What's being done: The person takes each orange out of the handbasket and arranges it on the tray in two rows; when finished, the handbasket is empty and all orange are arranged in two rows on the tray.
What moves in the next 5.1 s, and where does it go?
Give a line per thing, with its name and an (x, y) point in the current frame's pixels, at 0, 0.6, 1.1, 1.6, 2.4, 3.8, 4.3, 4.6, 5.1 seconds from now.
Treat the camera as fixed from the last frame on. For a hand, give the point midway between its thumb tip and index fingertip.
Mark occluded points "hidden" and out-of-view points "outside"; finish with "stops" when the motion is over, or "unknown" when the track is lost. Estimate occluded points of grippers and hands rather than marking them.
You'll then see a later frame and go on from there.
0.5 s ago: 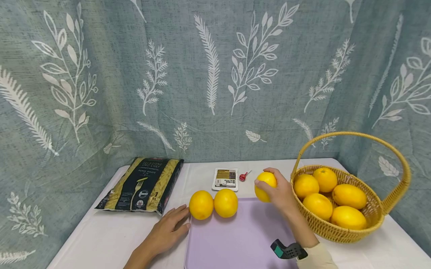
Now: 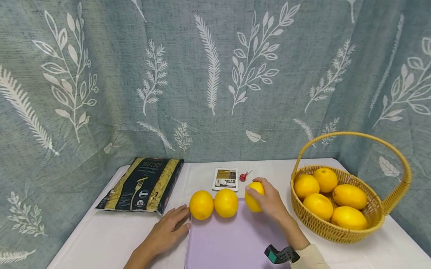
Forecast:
yellow orange: (255, 197) (250, 203) stops
right hand: (240, 183) (236, 189) (238, 188) (243, 183) (271, 166) (297, 186) (296, 198) stops

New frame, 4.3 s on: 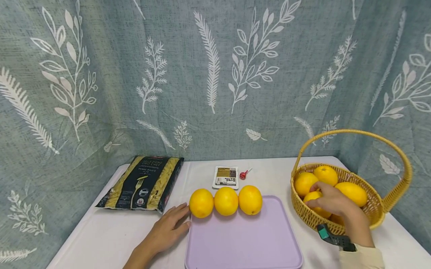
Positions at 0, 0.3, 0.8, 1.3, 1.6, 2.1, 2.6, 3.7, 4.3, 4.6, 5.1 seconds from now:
yellow orange: (317, 205) (317, 204) (317, 204) (317, 203) (317, 200) (318, 198) (319, 199) (307, 191) (295, 185) (282, 185) (274, 189)
right hand: (297, 196) (297, 197) (297, 197) (297, 194) (298, 188) (302, 183) (304, 186) (289, 180) (278, 175) (268, 174) (260, 178)

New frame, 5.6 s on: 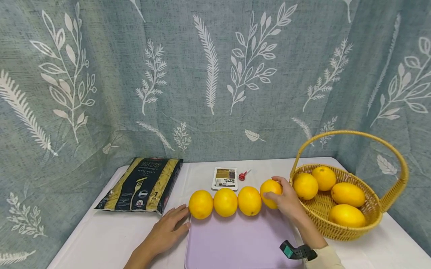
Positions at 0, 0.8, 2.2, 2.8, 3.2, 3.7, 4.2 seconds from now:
right hand: (259, 183) (259, 186) (274, 169) (286, 168) (296, 169) (297, 174) (298, 177)

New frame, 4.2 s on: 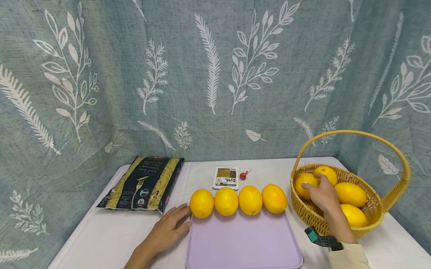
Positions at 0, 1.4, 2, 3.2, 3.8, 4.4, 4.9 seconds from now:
yellow orange: (306, 186) (307, 189) (310, 182) (291, 174) (272, 179) (255, 184) (239, 193)
right hand: (299, 177) (297, 179) (299, 171) (281, 163) (262, 168) (244, 174) (229, 182)

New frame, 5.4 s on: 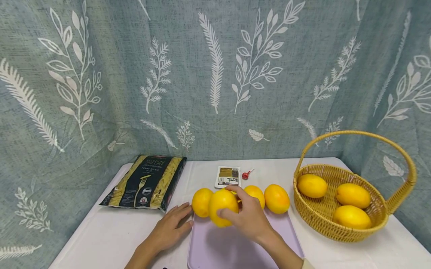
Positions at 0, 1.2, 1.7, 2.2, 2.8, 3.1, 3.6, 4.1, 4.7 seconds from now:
yellow orange: (224, 208) (206, 234) stops
right hand: (213, 197) (196, 221) (195, 223) (192, 224) (194, 222) (197, 218) (211, 206) (231, 189) (271, 168)

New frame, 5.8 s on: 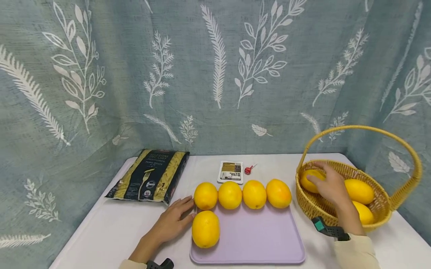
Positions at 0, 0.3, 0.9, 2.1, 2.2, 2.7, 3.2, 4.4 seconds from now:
yellow orange: (313, 181) (312, 180) (312, 181) (313, 183) (314, 183) (316, 180) (319, 174) (299, 166)
right hand: (298, 168) (298, 172) (299, 175) (302, 177) (302, 176) (303, 174) (305, 167) (288, 160)

